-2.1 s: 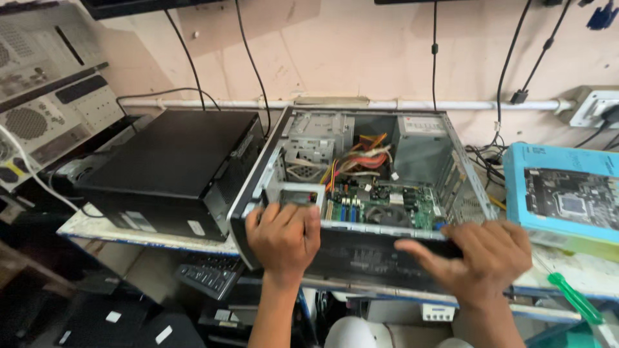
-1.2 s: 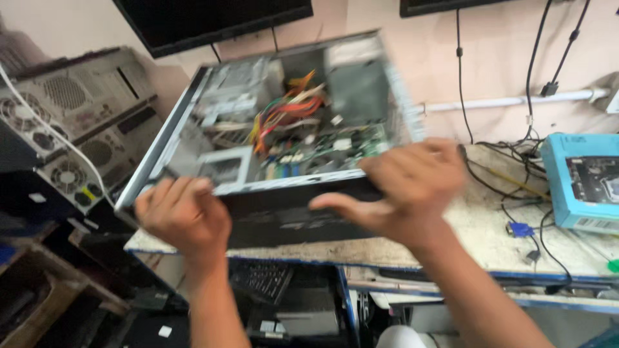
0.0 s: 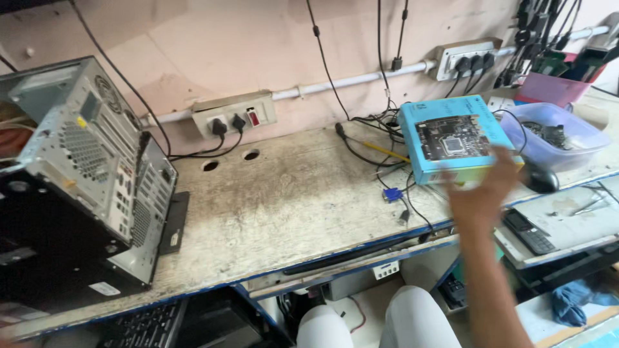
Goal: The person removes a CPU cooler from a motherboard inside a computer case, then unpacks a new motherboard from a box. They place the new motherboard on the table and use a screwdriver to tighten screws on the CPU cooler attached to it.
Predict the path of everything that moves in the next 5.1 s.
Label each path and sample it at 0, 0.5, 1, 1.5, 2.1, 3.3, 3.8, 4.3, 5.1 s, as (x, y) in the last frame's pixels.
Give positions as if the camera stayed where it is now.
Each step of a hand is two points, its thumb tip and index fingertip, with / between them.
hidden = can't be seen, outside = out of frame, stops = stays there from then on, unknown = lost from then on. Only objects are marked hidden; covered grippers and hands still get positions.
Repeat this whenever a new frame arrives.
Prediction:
blue cardboard motherboard box: (453, 138) (471, 140) (407, 118) (304, 192) (310, 192) (316, 189) (276, 212) (304, 184) (327, 194)
left hand: (109, 219)/(108, 218) (303, 207)/(292, 199) (272, 196)/(267, 190) (231, 199)/(241, 185) (264, 195)/(255, 183) (304, 220)/(269, 191) (300, 212)/(263, 182) (305, 216)/(271, 190) (305, 228)/(280, 207)
right hand: (441, 165)/(495, 144) (519, 157)/(506, 162) (466, 138)/(452, 131) (370, 154)/(370, 143) (343, 224)/(346, 164) (339, 207)/(367, 152) unknown

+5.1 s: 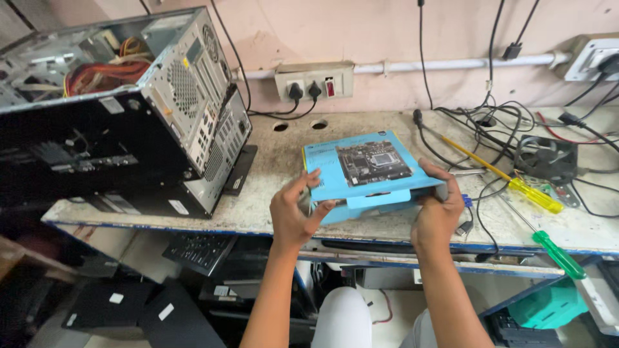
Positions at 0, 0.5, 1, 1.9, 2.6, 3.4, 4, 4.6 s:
blue cardboard motherboard box: (368, 174) (355, 177) (356, 173) (345, 172) (350, 168) stops
black motherboard with CPU cooler: hidden (355, 182) (355, 177) (349, 176) (360, 180) (363, 180) (366, 173) (366, 181)
clear plastic bag: hidden (357, 177) (357, 173) (347, 174) (359, 175) (353, 165) (364, 161) (357, 168)
left hand: (337, 200)/(318, 176) (294, 121)/(266, 91) (313, 153)/(312, 140) (319, 166)/(326, 166) (343, 195)/(350, 157) (348, 174)/(336, 142) (350, 175)/(344, 155) (353, 181)/(350, 155)
right hand: (416, 191)/(426, 166) (402, 176)/(405, 167) (401, 181)/(406, 164) (393, 176)/(415, 156) (355, 211)/(371, 170) (362, 142)/(359, 138) (386, 125)/(390, 121) (361, 154)/(367, 150)

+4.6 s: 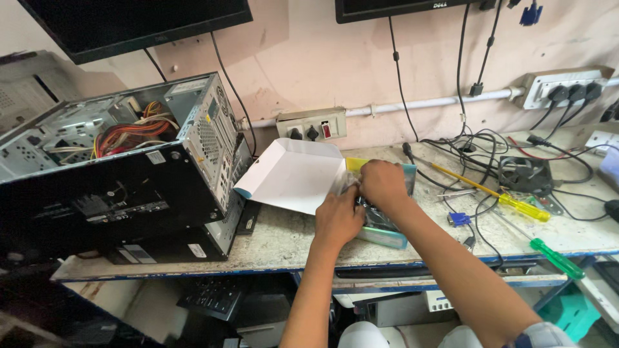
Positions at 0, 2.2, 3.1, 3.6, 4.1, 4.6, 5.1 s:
blue cardboard motherboard box: (360, 196) (292, 44) (151, 107) stops
black motherboard with CPU cooler: (371, 208) hidden (377, 222) (372, 227) (383, 222) (387, 219) (377, 216)
clear plastic bag: (363, 196) hidden (376, 217) (372, 225) (389, 212) (392, 214) (410, 215)
left hand: (361, 208)/(355, 185) (265, 76)/(295, 46) (342, 196)/(334, 191) (346, 200)/(335, 193) (351, 204)/(338, 196) (379, 220)/(364, 199) (381, 236)/(382, 207)

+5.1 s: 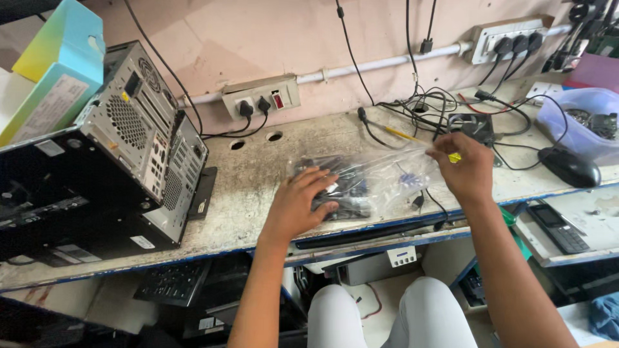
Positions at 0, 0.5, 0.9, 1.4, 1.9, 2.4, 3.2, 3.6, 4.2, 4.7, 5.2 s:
black motherboard with CPU cooler: (331, 189) (300, 183) (302, 184) (297, 179) (300, 181) (300, 183) (305, 183) (298, 189) stops
clear plastic bag: (363, 184) (331, 178) (330, 179) (330, 179) (335, 179) (336, 183) (341, 187) (351, 190) (354, 190) (346, 182) (342, 188)
left hand: (336, 209)/(334, 179) (290, 183)/(284, 167) (298, 185)/(287, 165) (294, 189)/(297, 183) (317, 201)/(309, 181) (321, 205)/(311, 184) (322, 195)/(314, 182) (369, 185)/(366, 176) (366, 199)/(363, 180) (356, 192)/(358, 190) (343, 176)/(343, 173)
right hand: (430, 152)/(437, 145) (392, 191)/(391, 184) (386, 193)/(375, 170) (407, 202)/(403, 193) (393, 187)/(403, 157) (397, 172)/(400, 167) (418, 175)/(431, 153) (411, 183)/(428, 162) (401, 178)/(407, 159) (393, 179)/(401, 169) (405, 170)/(402, 165)

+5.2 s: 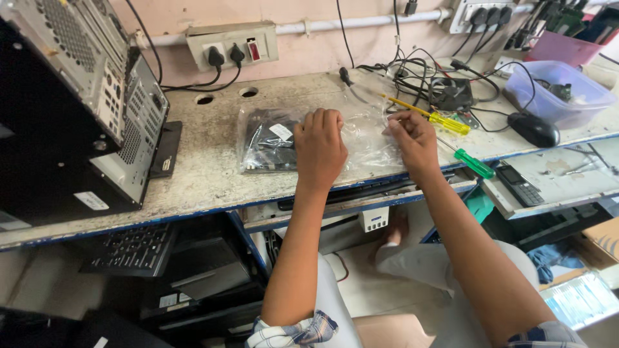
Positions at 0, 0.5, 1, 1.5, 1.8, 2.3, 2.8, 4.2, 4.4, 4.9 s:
black motherboard with CPU cooler: (279, 141) (279, 141) (279, 141) (279, 141) (279, 141) (298, 149) (298, 131) (299, 154) (299, 150) (337, 143)
clear plastic bag: (334, 140) (334, 137) (335, 136) (341, 144) (331, 148) (334, 153) (334, 142) (333, 161) (333, 159) (348, 149)
left hand: (339, 124)/(339, 121) (337, 120)/(336, 118) (327, 121)/(325, 118) (290, 118)/(286, 116) (251, 135)/(248, 141) (257, 144)/(249, 140) (241, 128)/(245, 135) (238, 124)/(246, 132) stops
right hand: (395, 125)/(392, 120) (393, 135)/(391, 132) (384, 135)/(389, 122) (353, 149)/(349, 146) (337, 143)/(329, 144) (329, 156)/(335, 151) (323, 151)/(336, 141) (325, 151)/(333, 135) (322, 141)/(342, 126) (367, 134)/(374, 113)

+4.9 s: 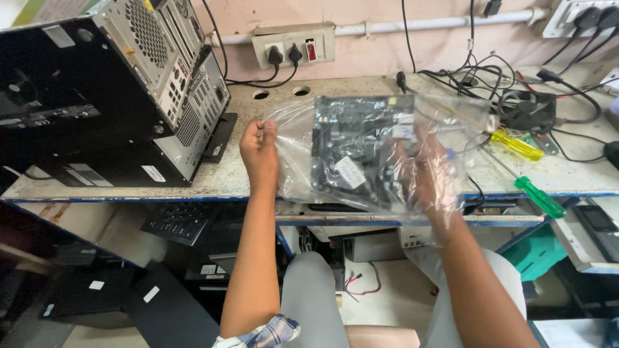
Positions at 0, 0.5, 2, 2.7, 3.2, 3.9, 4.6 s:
black motherboard with CPU cooler: (365, 152) (408, 145) (378, 139) (351, 149) (349, 150) (348, 155) (336, 155)
clear plastic bag: (377, 159) (390, 150) (173, 290) hidden hidden hidden hidden
left hand: (271, 122)/(275, 133) (275, 121)/(288, 128) (85, 299)/(81, 298) (293, 187)/(275, 161) (307, 133)/(313, 124) (325, 150)/(319, 134) (315, 177)/(333, 147)
right hand: (400, 146)/(413, 124) (441, 134)/(459, 120) (411, 128)/(409, 132) (374, 130)/(373, 132) (376, 131)/(383, 139) (367, 137)/(381, 139) (395, 118)/(386, 125)

